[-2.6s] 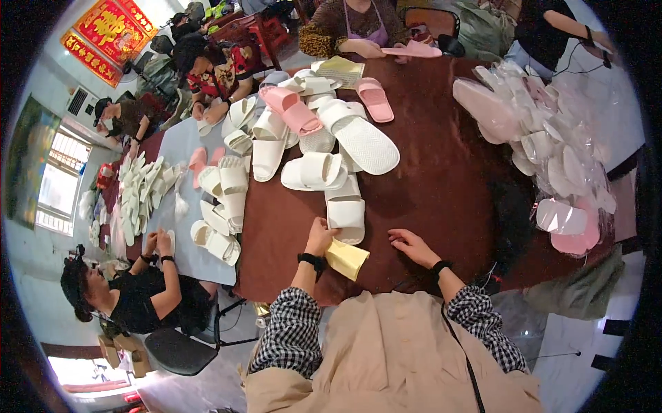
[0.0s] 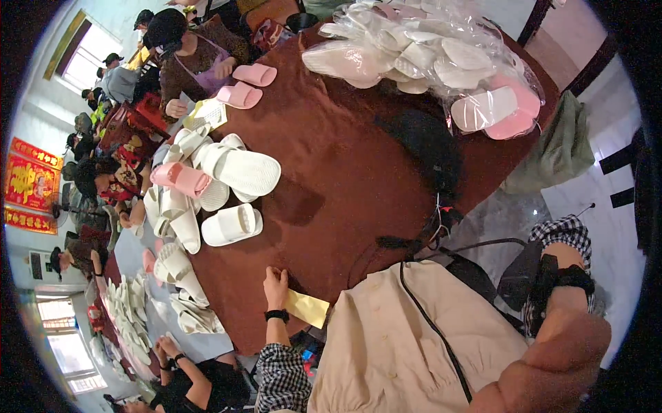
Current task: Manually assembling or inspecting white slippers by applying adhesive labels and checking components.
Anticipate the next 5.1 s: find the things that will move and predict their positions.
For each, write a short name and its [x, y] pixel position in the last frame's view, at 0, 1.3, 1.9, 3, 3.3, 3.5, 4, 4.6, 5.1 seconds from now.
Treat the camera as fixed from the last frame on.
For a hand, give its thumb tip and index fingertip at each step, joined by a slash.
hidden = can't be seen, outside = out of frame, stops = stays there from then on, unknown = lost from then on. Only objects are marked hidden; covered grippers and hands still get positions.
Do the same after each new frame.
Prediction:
yellow label sheet: [307, 308] [291, 194] [303, 300] [301, 334] [325, 320] [320, 310] [316, 299] [308, 275] [307, 255]
white slipper: [240, 169] [238, 170] [300, 207] [280, 279] [277, 281] [279, 282] [296, 260] [293, 240] [255, 241]
white slipper: hidden hidden hidden [284, 198] [286, 200] [296, 198] [320, 220] [328, 224] [310, 212]
left hand: [284, 270]/[278, 272] [263, 183]/[265, 182] [297, 258]/[298, 253] [256, 319]/[248, 315] [284, 292]/[256, 300] [286, 287]/[251, 288] [298, 258]/[283, 231] [305, 233]/[292, 202] [257, 220]/[256, 214]
right hand: [596, 348]/[577, 372] [419, 246]/[420, 245] [394, 225]/[390, 229] [318, 186]/[310, 161] [314, 190]/[299, 162] [327, 182]/[304, 163] [352, 200]/[326, 188] [357, 207]/[335, 192] [343, 212]/[334, 189]

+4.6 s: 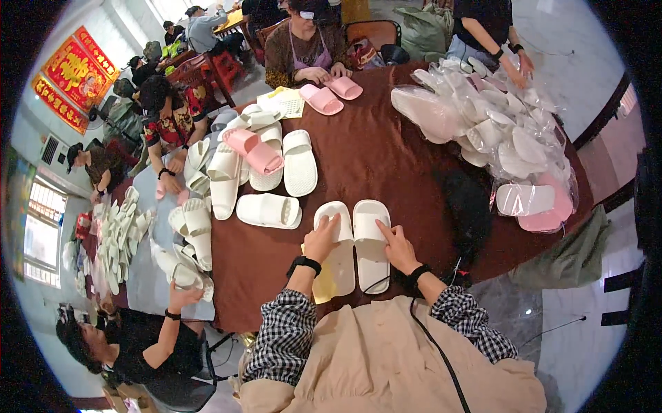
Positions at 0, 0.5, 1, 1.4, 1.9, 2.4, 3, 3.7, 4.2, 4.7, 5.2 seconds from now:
yellow label sheet: [322, 283] [333, 265] [343, 243] [348, 251] [339, 248] [342, 253] [338, 261] [342, 263] stops
white slipper: [372, 246] [367, 231] stops
left hand: [335, 245]/[338, 214] [305, 215]/[304, 210] [298, 226]/[296, 217] [333, 259]/[302, 241] [332, 263]/[302, 240] [341, 267]/[305, 243] [347, 278]/[349, 260] [345, 274]/[351, 277] stops
right hand: [390, 243]/[379, 222] [381, 241]/[382, 218] [375, 255]/[370, 249] [380, 261]/[373, 257] [370, 273]/[362, 255] [359, 275]/[357, 262] [365, 272]/[364, 265] [364, 277]/[361, 270] stops

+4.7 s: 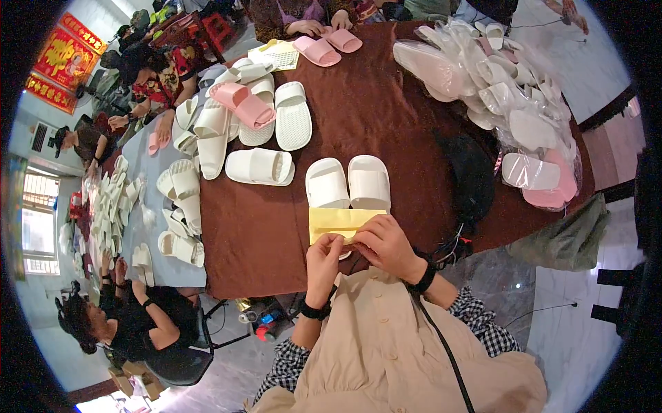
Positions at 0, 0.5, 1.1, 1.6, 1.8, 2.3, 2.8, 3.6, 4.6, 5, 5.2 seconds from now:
yellow label sheet: [343, 224] [343, 223] [260, 228] [260, 263] [289, 254] hidden hidden hidden hidden hidden hidden
left hand: [341, 237]/[347, 240] [341, 238]/[345, 240] [256, 244]/[258, 244] [256, 268]/[256, 256] [281, 262]/[286, 243] [336, 255]/[331, 228] [336, 253]/[336, 226] stops
right hand: [361, 247]/[358, 240] [359, 243]/[357, 237] [379, 224]/[380, 219] [395, 212]/[396, 210] [375, 218]/[377, 215] [343, 223]/[343, 219] [341, 221]/[340, 216] stops

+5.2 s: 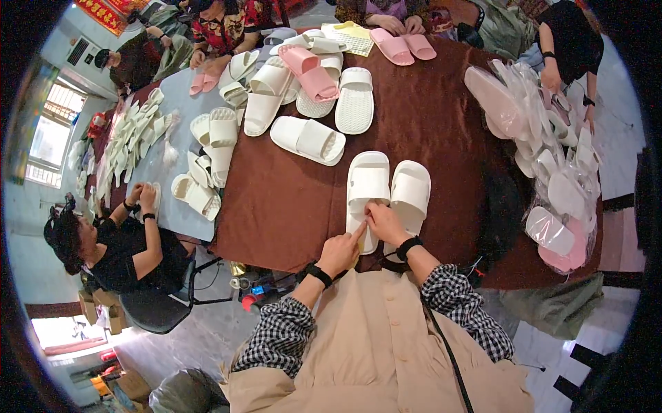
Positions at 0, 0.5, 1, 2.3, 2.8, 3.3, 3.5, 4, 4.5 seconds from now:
yellow label sheet: hidden hidden hidden hidden [353, 260] [324, 238] [332, 226] [355, 219] [345, 217]
left hand: [357, 247]/[364, 221] [357, 246]/[364, 219] [356, 247]/[362, 220] [354, 246]/[364, 220] [353, 247]/[361, 224] [319, 226]/[313, 206] [326, 222]/[319, 208] [350, 225]/[352, 215] [345, 231]/[348, 226]
right hand: [369, 216]/[369, 211] [369, 216]/[368, 211] [368, 218]/[368, 211] [368, 217]/[367, 211] [369, 223]/[366, 213] [371, 237]/[368, 221] [364, 241]/[364, 224] [376, 230]/[377, 217] [370, 242]/[371, 232]

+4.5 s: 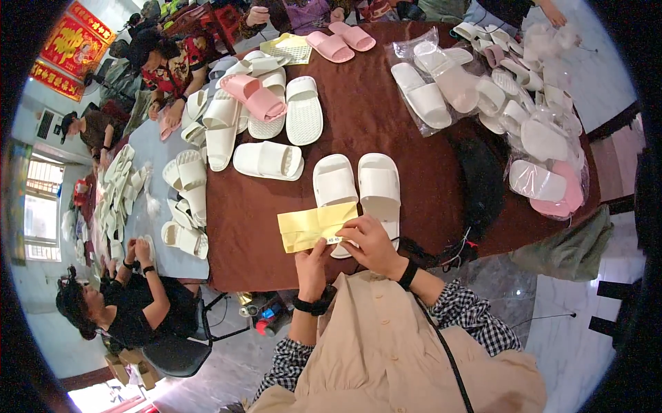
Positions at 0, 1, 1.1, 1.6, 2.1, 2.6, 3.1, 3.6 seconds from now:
yellow label sheet: [318, 226] [331, 225] [330, 225] [325, 228] [331, 225] [332, 226] [298, 231] [341, 261]
left hand: [322, 239]/[324, 233] [329, 238]/[335, 236] [330, 238]/[336, 237] [333, 244]/[338, 246] [331, 240]/[338, 246] [330, 238]/[335, 245] [299, 244]/[290, 232] [332, 250]/[336, 237]
right hand: [346, 244]/[344, 235] [349, 243]/[345, 237] [349, 243]/[345, 238] [349, 246]/[348, 242] [350, 247]/[346, 242] [349, 247]/[349, 242] [383, 219]/[386, 213] [390, 221]/[390, 215]

